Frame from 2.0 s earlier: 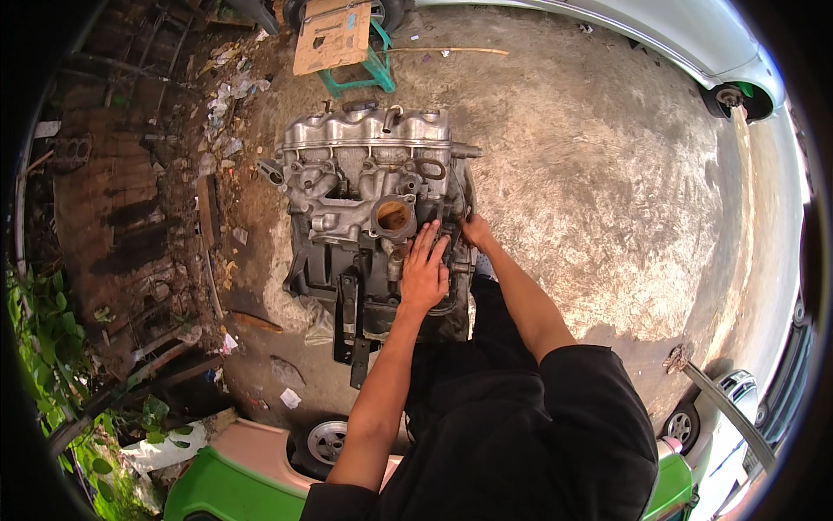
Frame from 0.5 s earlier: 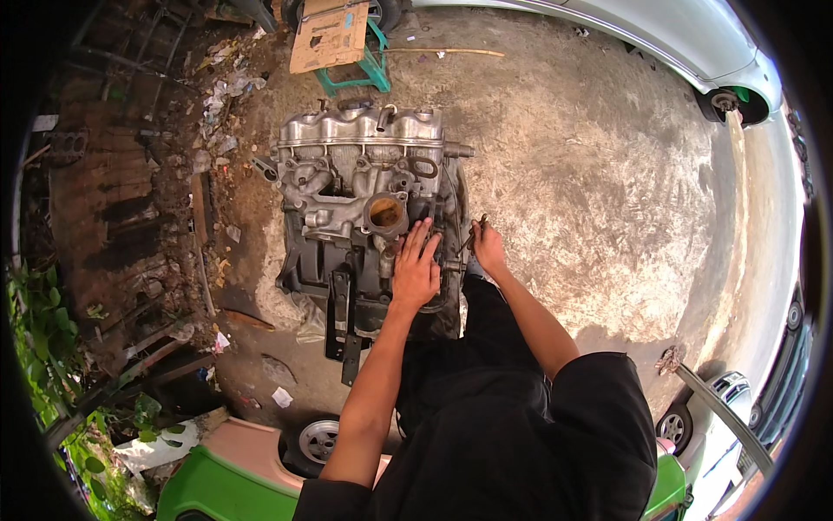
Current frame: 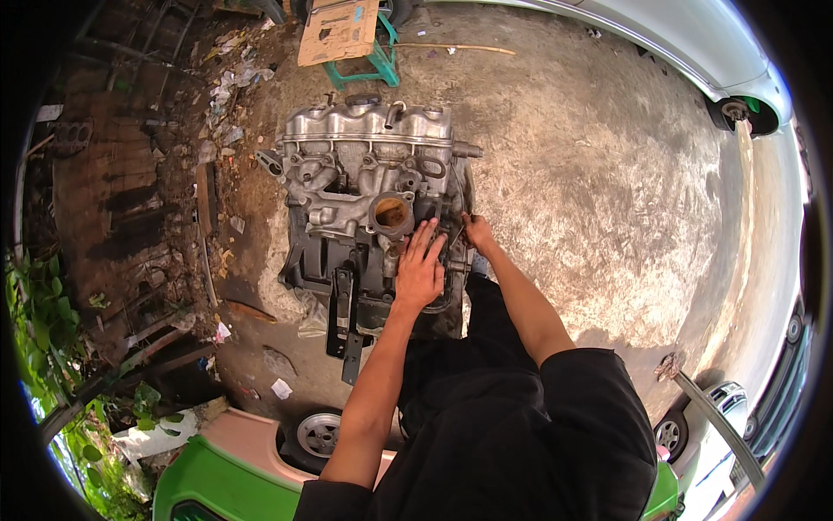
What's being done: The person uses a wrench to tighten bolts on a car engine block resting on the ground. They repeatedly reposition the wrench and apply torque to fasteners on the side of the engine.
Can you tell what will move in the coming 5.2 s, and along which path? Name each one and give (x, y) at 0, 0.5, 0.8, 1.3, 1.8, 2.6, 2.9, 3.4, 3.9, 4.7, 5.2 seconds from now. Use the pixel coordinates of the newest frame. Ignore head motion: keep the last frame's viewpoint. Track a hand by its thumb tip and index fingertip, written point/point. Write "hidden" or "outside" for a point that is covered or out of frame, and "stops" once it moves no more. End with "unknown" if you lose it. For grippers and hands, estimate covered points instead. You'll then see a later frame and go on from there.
metal wrench: (459, 232) (458, 230) (455, 228) (458, 229) (456, 262) (474, 233) (462, 233) (458, 224) (462, 263) (470, 231) (463, 231)
right hand: (461, 212)/(464, 225) (455, 215)/(462, 220) (451, 215)/(460, 216) (453, 214)/(462, 216) (454, 262)/(460, 250) (476, 215)/(479, 226) (463, 217)/(470, 221) (455, 212)/(461, 214) (460, 265)/(461, 252) (479, 215)/(475, 228) (466, 210)/(466, 224)

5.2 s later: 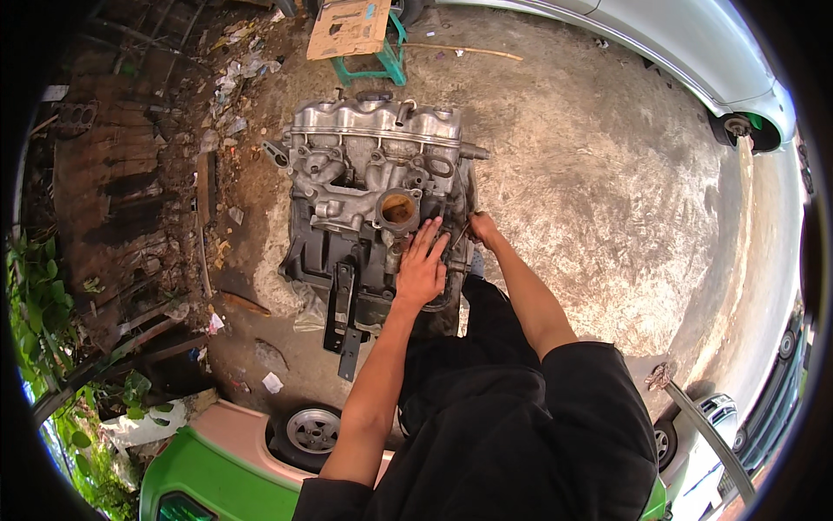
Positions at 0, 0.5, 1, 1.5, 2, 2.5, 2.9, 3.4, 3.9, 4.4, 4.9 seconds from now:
metal wrench: (463, 232) (457, 225) (457, 261) (470, 236) (463, 234) (459, 227) (475, 254) (472, 234) (464, 233) (461, 229) (486, 245)
right hand: (468, 212)/(467, 225) (457, 210)/(462, 213) (455, 263)/(461, 252) (479, 218)/(478, 229) (467, 219)/(467, 229) (459, 211)/(466, 214) (474, 258)/(479, 251) (478, 218)/(477, 233) (463, 215)/(464, 225) (458, 211)/(465, 213) (486, 250)/(493, 248)

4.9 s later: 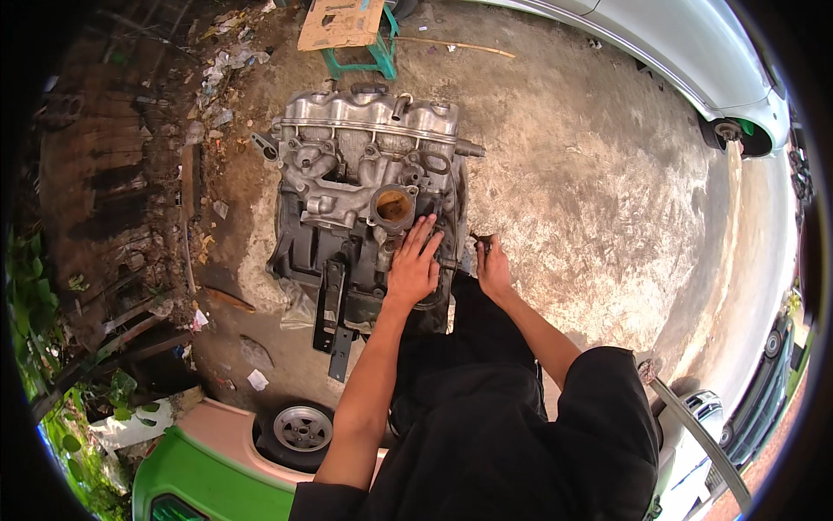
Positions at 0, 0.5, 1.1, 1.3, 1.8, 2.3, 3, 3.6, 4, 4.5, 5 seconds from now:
metal wrench: (476, 242) (456, 229) (449, 222) (447, 217) (451, 265) (470, 227) (449, 230) (449, 228) (450, 228) (450, 260) (468, 230)
right hand: (477, 248)/(483, 245) (463, 210)/(460, 225) (448, 211)/(455, 213) (443, 206)/(448, 207) (448, 268)/(453, 252) (474, 225)/(471, 224) (448, 219)/(450, 220) (444, 216)/(446, 220) (448, 215)/(447, 216) (452, 264)/(455, 251) (470, 215)/(473, 225)

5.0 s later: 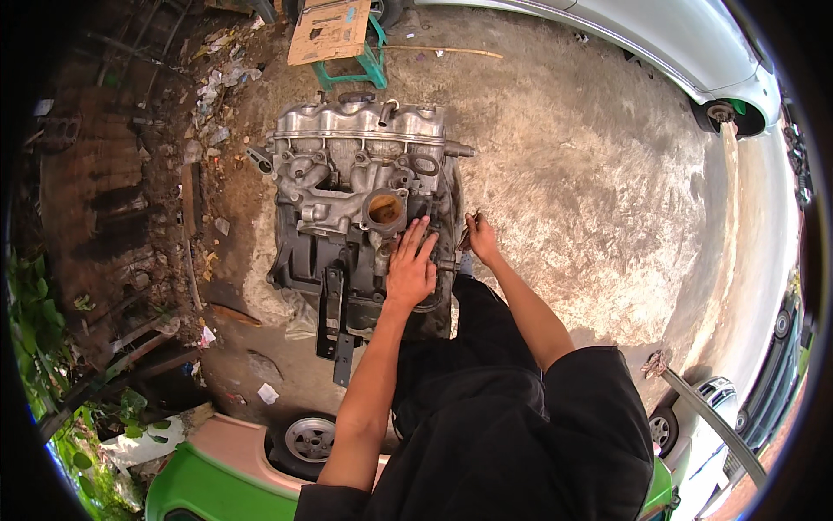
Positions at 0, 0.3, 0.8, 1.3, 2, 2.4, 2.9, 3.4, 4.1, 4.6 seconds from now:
metal wrench: (466, 232) (450, 234) (447, 230) (451, 227) (468, 239) (456, 233) (452, 230) (450, 222) (468, 247) (453, 234)
right hand: (467, 216)/(470, 226) (450, 212)/(455, 224) (443, 215)/(453, 221) (447, 219)/(455, 219) (468, 240)/(473, 237) (460, 213)/(468, 222) (447, 214)/(454, 219) (447, 210)/(454, 210) (475, 234)/(478, 237) (461, 212)/(458, 223)

